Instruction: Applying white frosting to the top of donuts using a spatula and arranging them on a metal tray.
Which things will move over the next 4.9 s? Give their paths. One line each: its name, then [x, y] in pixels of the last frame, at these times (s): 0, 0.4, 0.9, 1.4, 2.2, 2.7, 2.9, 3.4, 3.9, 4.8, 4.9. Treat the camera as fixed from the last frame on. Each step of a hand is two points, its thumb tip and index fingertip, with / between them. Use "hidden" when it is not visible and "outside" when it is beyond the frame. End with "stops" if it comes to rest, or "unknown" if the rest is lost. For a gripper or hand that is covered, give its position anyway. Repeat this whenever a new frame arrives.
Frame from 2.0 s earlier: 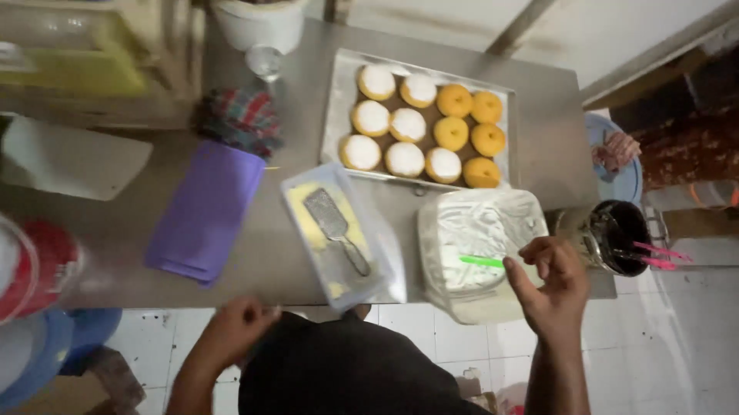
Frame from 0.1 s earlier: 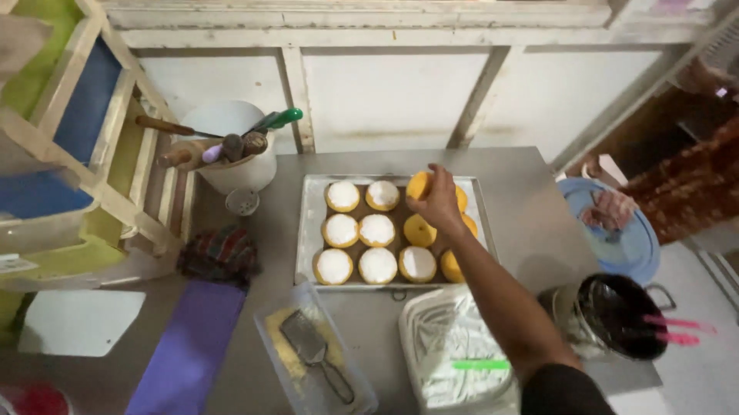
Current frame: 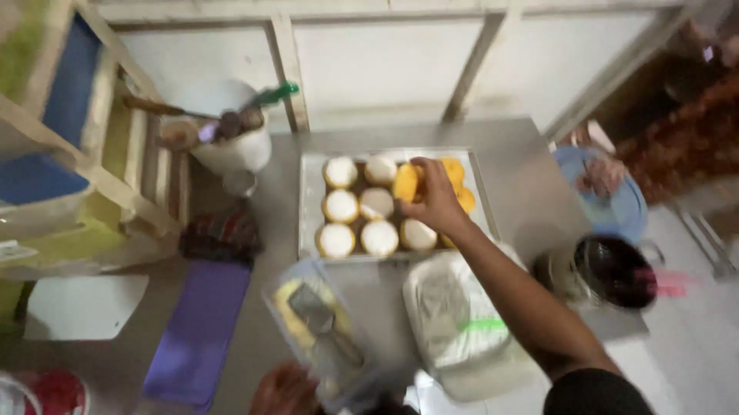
yellow ring donut: [406, 183] outside [277, 407] outside outside [352, 413] [346, 407] outside outside [432, 318] [436, 322]
green-handled spatula: [479, 326] [479, 326] [467, 333] [475, 348] [448, 335] [457, 351] [479, 343] [462, 342] [453, 340] [481, 338] [480, 340]
square plastic frosting tub: [471, 320] [471, 320] [471, 320] [473, 330] [478, 328] [479, 330] [480, 331] [480, 333] [483, 333] [499, 357] [499, 357]
right hand: [401, 210]/[411, 167] outside/[362, 376] [470, 323]/[482, 330] [497, 358]/[493, 349] [499, 333]/[476, 327] [501, 356]/[485, 349] [505, 352]/[498, 357] [485, 335]/[500, 343] [479, 330]/[487, 336] [532, 405]/[525, 373] [532, 406]/[522, 374]

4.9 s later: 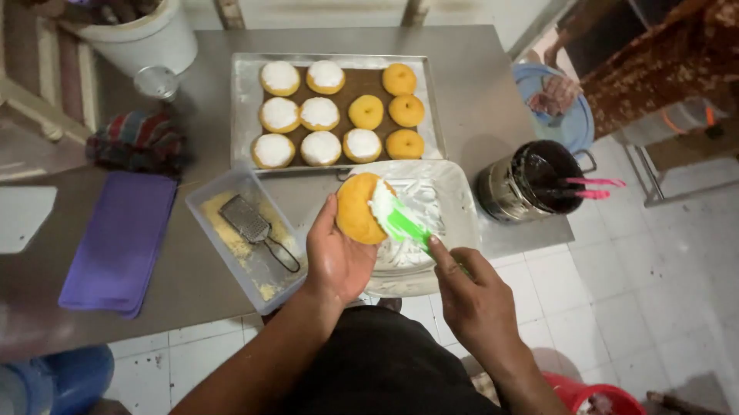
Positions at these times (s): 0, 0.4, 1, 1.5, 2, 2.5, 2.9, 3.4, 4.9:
yellow ring donut: [365, 209] [339, 212] [337, 226] [291, 247] [284, 278] [285, 276] [284, 275] [318, 225] [318, 215]
green-handled spatula: [408, 226] [429, 246] [369, 241] [428, 217] [379, 201] [397, 241] [419, 241] [380, 221] [381, 195]
square plastic frosting tub: [419, 226] [419, 226] [419, 226] [419, 226] [414, 229] [411, 222] [412, 223] [406, 233] [406, 233]
left hand: [331, 195]/[370, 177] [298, 206]/[336, 187] [277, 228]/[329, 200] [247, 255]/[274, 228] [237, 286]/[261, 252] [235, 282]/[266, 250] [240, 279]/[264, 246] [278, 220]/[312, 191] [272, 216]/[306, 182]
right hand: [442, 271]/[432, 239] [467, 290]/[451, 255] [410, 285]/[396, 253] [446, 238]/[432, 217] [399, 218]/[391, 202] [408, 241]/[398, 239] [435, 240]/[418, 242] [426, 255]/[410, 227] [418, 247]/[402, 217]

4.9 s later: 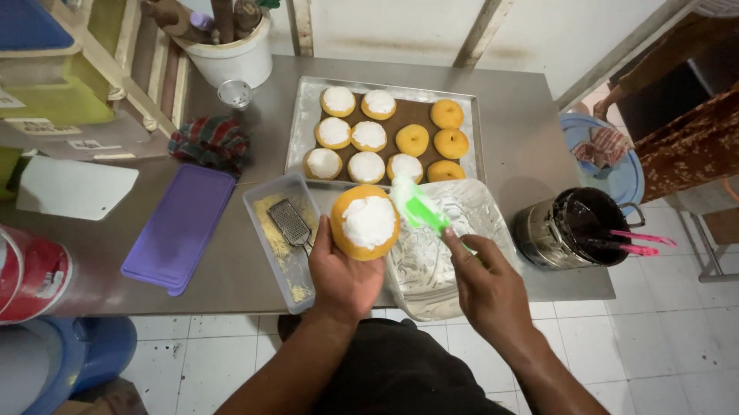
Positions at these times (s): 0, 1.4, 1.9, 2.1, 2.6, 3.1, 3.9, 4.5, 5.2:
yellow ring donut: [365, 222] [375, 244] [381, 248] [377, 246] [378, 248] [373, 240] [367, 231] [362, 228] [356, 226]
green-handled spatula: [425, 213] [428, 211] [434, 205] [398, 253] [411, 211] [400, 232] [384, 267] [398, 241] [397, 251]
left hand: [325, 217]/[358, 191] [342, 226]/[371, 214] [347, 228]/[380, 218] [347, 225]/[383, 213] [343, 229]/[374, 214] [321, 222]/[372, 207] [294, 224]/[360, 206] [293, 225]/[353, 204] [314, 220]/[353, 192]
right hand: [453, 267]/[443, 236] [465, 251]/[449, 232] [469, 249]/[455, 232] [451, 272]/[430, 259] [449, 253]/[431, 235] [441, 274]/[427, 242] [428, 294]/[412, 273] [436, 272]/[422, 251] [434, 283]/[425, 262]

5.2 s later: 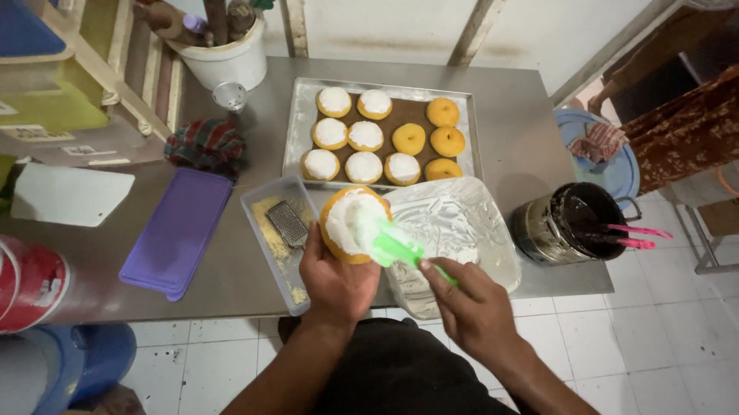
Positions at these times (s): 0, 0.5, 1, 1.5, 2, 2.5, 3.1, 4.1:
yellow ring donut: [356, 225] [351, 221] [360, 236] [367, 252] [372, 252] [370, 245] [365, 227] [363, 252]
green-handled spatula: [397, 249] [403, 237] [409, 223] [414, 210] [410, 206] [389, 238] [392, 258] [400, 224]
left hand: [313, 220]/[352, 191] [314, 222]/[342, 193] [324, 224]/[346, 204] [342, 220]/[374, 220] [347, 224]/[382, 223] [321, 219]/[379, 213] [288, 228]/[355, 203] [295, 226]/[370, 218]
right hand: [435, 281]/[426, 259] [437, 276]/[426, 253] [452, 256]/[436, 238] [454, 244]/[435, 228] [450, 249]/[429, 229] [436, 271]/[416, 249] [428, 289]/[415, 273] [441, 262]/[425, 238]

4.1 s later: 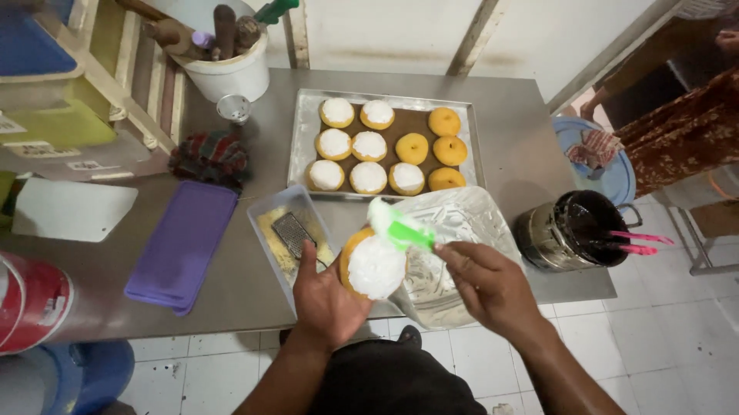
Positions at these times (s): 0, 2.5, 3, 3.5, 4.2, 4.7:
yellow ring donut: [374, 264] [407, 112] stops
yellow ring donut: [446, 180] [425, 194] [431, 182] [438, 145] [305, 292] [221, 330]
green-handled spatula: [410, 235] hidden hidden [543, 275] [465, 254] [465, 240]
square plastic frosting tub: [453, 256] [453, 256] [453, 256] [453, 256] [453, 256] [441, 246]
left hand: [307, 240]/[380, 229] [439, 172]/[435, 174] [439, 185]/[434, 170] [461, 145]/[461, 126] [270, 278]/[304, 252] [187, 312]/[225, 287]

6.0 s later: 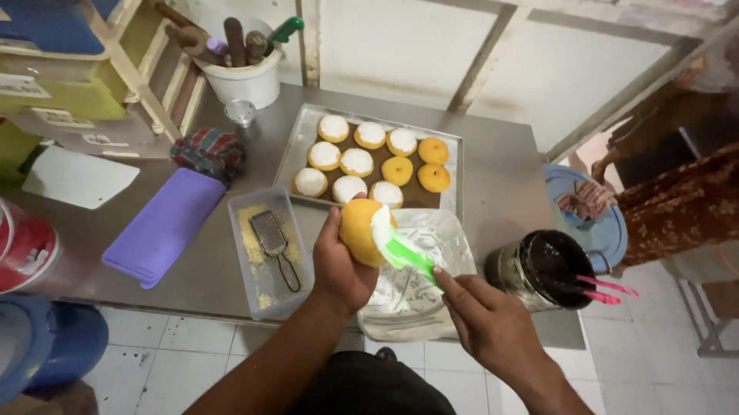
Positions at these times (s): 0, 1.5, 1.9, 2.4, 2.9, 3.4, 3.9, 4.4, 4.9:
yellow ring donut: [367, 232] [288, 305] [283, 308] [291, 286] [340, 227] [353, 230] [367, 239] [357, 227] [356, 226]
green-handled spatula: [408, 255] [394, 253] [375, 258] [388, 239] [378, 236] [492, 253] [448, 242] [394, 234] [392, 224]
square plastic frosting tub: [416, 273] [412, 274] [408, 276] [401, 278] stops
left hand: [332, 209]/[362, 194] [254, 286]/[288, 273] [251, 287]/[284, 272] [260, 267]/[292, 253] [299, 213]/[335, 194] [319, 212]/[350, 191] [334, 217]/[370, 205] [323, 209]/[360, 192] [323, 212]/[347, 190]
right hand: [448, 301]/[436, 271] [410, 262]/[407, 256] [391, 268]/[388, 256] [413, 271]/[408, 251] [412, 276]/[398, 246] [501, 311]/[508, 273] [451, 288]/[468, 260] [419, 290]/[416, 255] [413, 277]/[411, 242]

